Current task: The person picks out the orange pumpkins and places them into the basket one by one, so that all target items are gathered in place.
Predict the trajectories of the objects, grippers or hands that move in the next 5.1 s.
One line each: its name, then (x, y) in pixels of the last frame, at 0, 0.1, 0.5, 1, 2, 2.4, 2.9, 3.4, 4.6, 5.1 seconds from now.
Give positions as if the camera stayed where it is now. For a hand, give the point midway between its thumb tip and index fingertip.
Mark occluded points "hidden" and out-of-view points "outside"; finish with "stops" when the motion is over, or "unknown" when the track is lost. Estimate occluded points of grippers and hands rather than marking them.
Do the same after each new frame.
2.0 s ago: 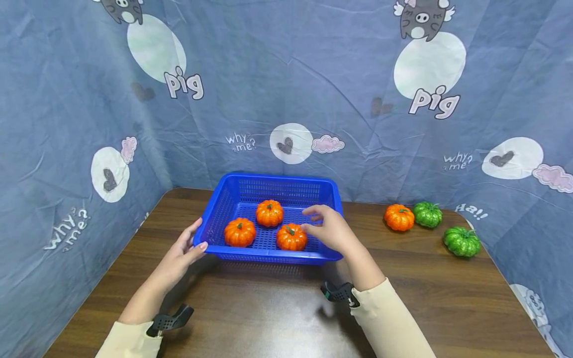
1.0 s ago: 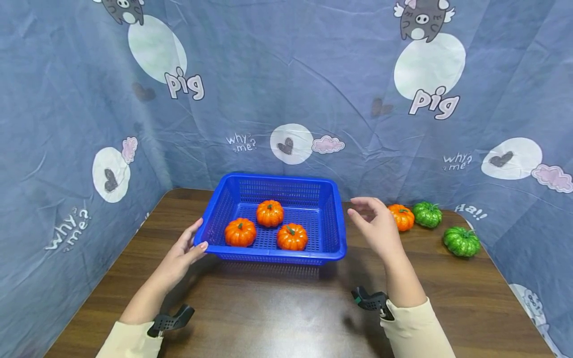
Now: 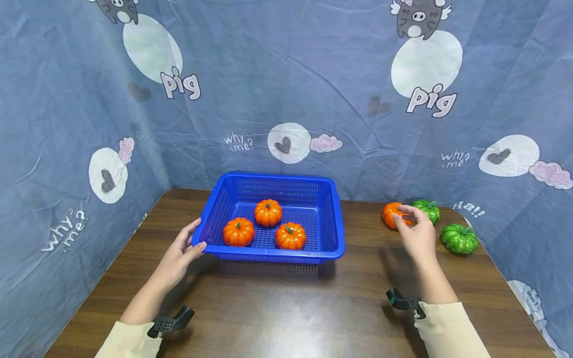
orange toy pumpkin: (396, 216) (396, 216) (396, 216) (396, 216) (396, 216) (395, 216) (395, 218) (394, 217) (385, 206) (373, 199)
right hand: (387, 210) (389, 211) (396, 214) (396, 215) (392, 214) (392, 214) (393, 217) (393, 215) (385, 204) (373, 197)

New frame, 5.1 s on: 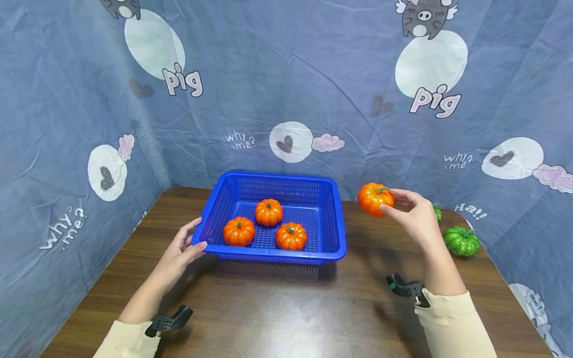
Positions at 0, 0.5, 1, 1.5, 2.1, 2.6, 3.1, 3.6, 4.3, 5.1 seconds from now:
orange toy pumpkin: (376, 200) (355, 195) (338, 194) (321, 194) (310, 200) (303, 206) (299, 208) stops
right hand: (375, 198) (356, 193) (336, 191) (319, 189) (305, 195) (297, 200) (293, 203) (293, 204) (293, 206) (295, 198)

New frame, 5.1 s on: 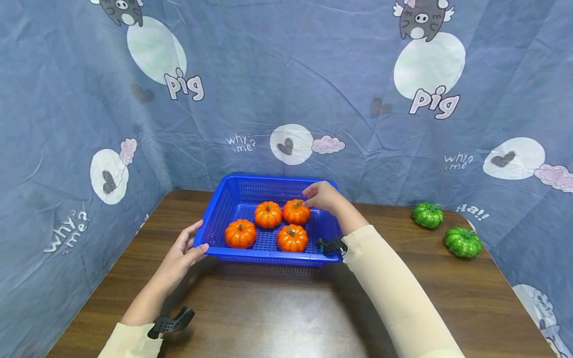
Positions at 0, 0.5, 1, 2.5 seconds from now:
right hand: (295, 200) (305, 196) (323, 201) (383, 223)

